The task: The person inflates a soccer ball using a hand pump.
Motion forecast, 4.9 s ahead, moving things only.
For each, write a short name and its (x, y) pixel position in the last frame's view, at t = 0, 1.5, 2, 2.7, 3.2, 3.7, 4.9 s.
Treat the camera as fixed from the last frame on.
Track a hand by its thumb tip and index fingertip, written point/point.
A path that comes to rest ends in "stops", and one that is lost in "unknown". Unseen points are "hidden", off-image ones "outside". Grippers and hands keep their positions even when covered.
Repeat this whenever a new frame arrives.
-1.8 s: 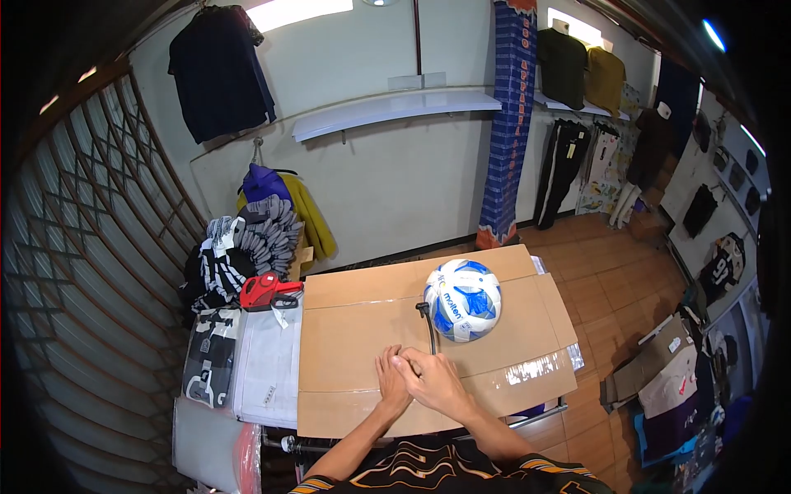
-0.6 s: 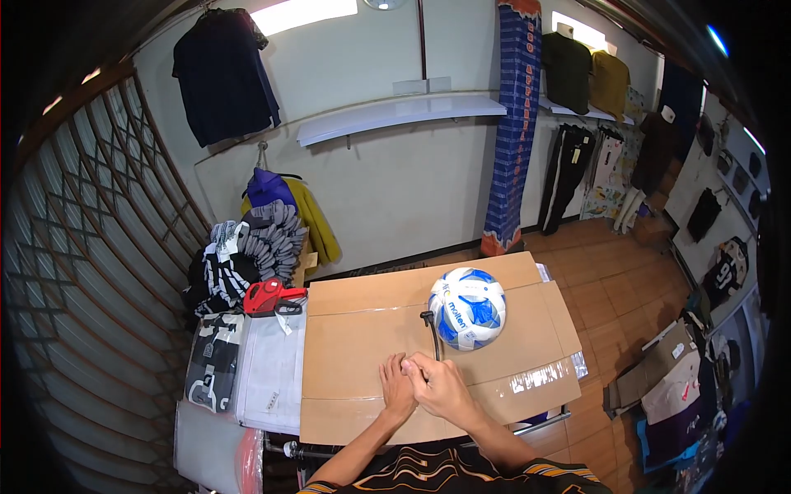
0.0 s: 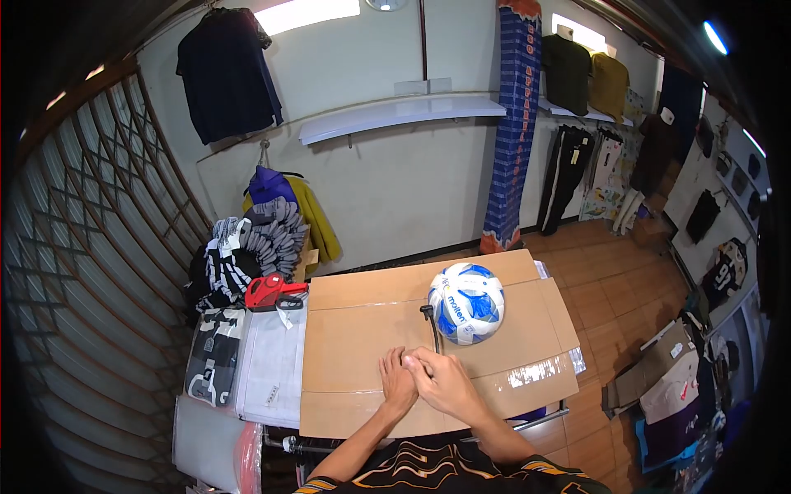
right hand: (409, 358)/(410, 360) (411, 358)/(412, 361) (412, 355)/(413, 360) (416, 363)/(417, 369) (412, 355)/(414, 363) (428, 356)/(426, 372) (412, 356)/(412, 363)

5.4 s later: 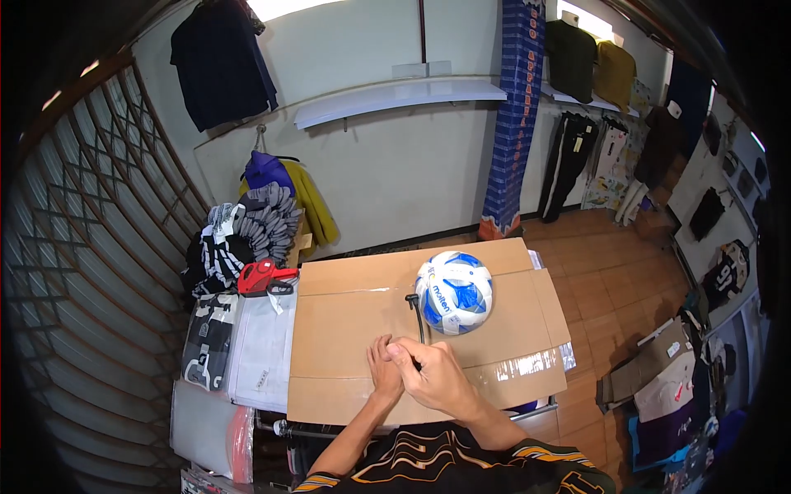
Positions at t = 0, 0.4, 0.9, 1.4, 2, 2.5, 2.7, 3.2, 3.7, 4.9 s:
right hand: (394, 347)/(393, 353) (389, 359)/(389, 365) (401, 365)/(405, 369) (391, 353)/(396, 359) (384, 353)/(393, 360) (389, 358)/(396, 363) (397, 365)/(404, 368) (389, 353)/(392, 357) (408, 364)/(407, 365) (390, 357)/(393, 360)

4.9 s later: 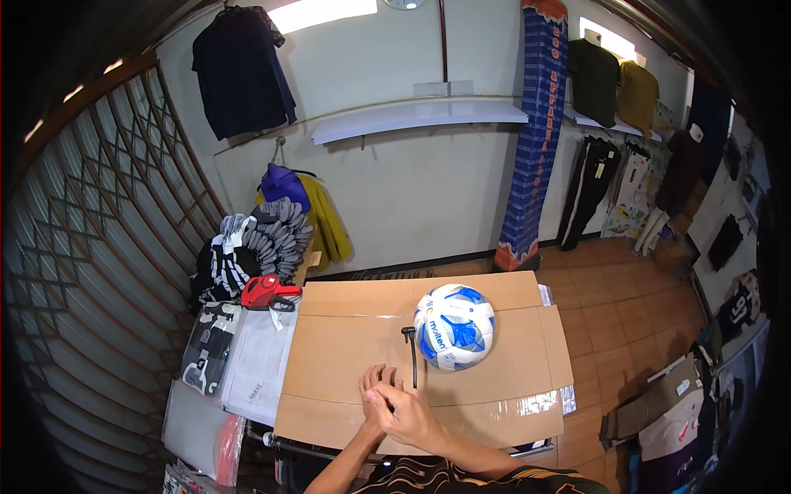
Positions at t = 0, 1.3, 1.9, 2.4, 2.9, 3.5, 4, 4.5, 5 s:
black hand pump with hose: (393, 405) (396, 402) (391, 407) (395, 397) (405, 393) (418, 412) (401, 401) (418, 414) (403, 396)
right hand: (369, 394)/(373, 396) (378, 395)/(379, 395) (363, 403)/(368, 403) (373, 392)/(383, 396) (382, 381)/(390, 393) (388, 411)/(400, 420) (378, 390)/(388, 401) (384, 412)/(394, 418) (383, 386)/(389, 397)

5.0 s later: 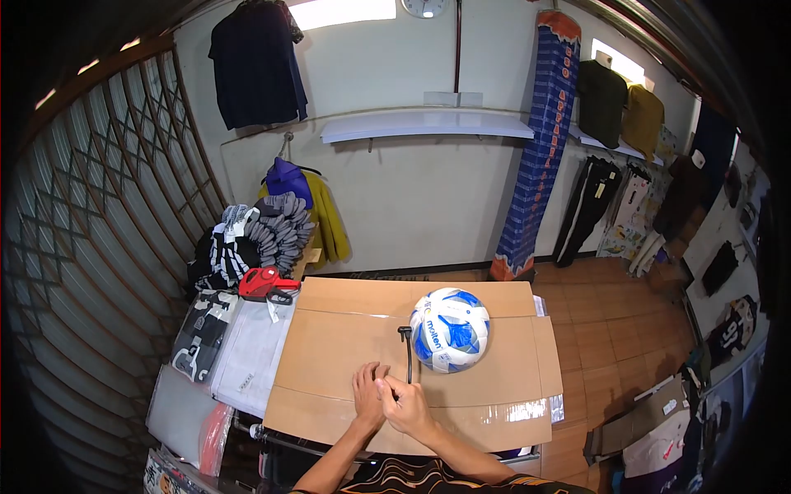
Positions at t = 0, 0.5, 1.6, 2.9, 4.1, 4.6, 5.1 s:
black hand pump with hose: (397, 394) (407, 405) (401, 387) (390, 391) (388, 408) (389, 391) (391, 409)
right hand: (379, 381)/(384, 393) (380, 398)/(390, 401) (378, 372)/(380, 383) (373, 379)/(378, 386) (360, 391)/(372, 396) (369, 378)/(377, 385) (357, 392)/(368, 393)

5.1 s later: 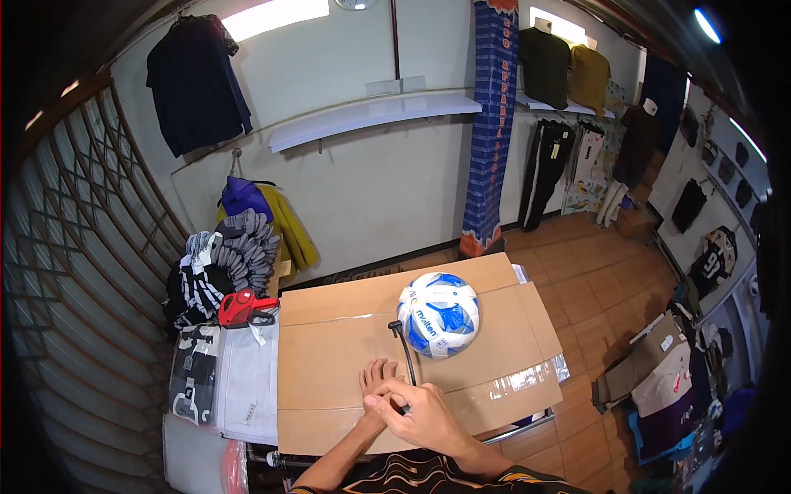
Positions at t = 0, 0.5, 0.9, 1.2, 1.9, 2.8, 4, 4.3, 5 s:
black hand pump with hose: (403, 406) (394, 389) (406, 404) (395, 390) (405, 407) (414, 406) (402, 398) stops
right hand: (370, 400)/(380, 398) (373, 383)/(383, 384) (372, 398)/(382, 396) (371, 382)/(380, 385) (370, 402)/(380, 401) (376, 401)/(385, 402) (370, 391)/(380, 392) (377, 381)/(387, 387) (371, 387)/(379, 389)

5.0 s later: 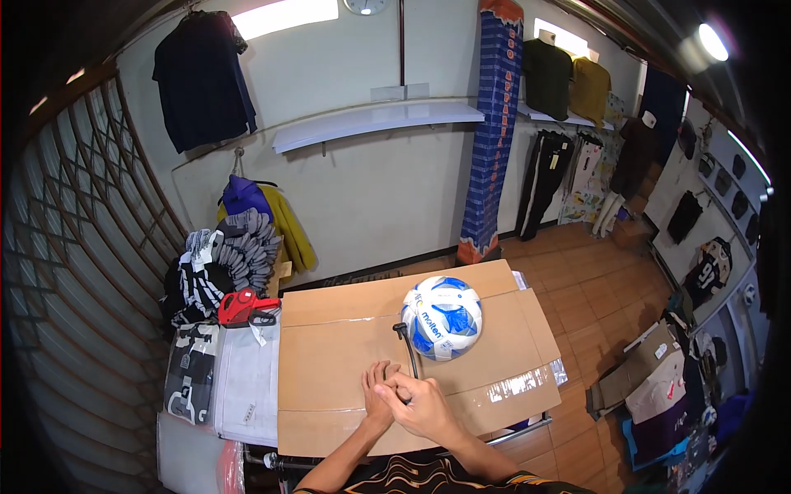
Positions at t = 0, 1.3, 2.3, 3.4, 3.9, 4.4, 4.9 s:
right hand: (380, 387)/(388, 388) (384, 386)/(393, 392) (384, 391)/(392, 393) (391, 387)/(395, 392) (389, 385)/(395, 392) (396, 390)/(405, 395) (387, 383)/(398, 387)

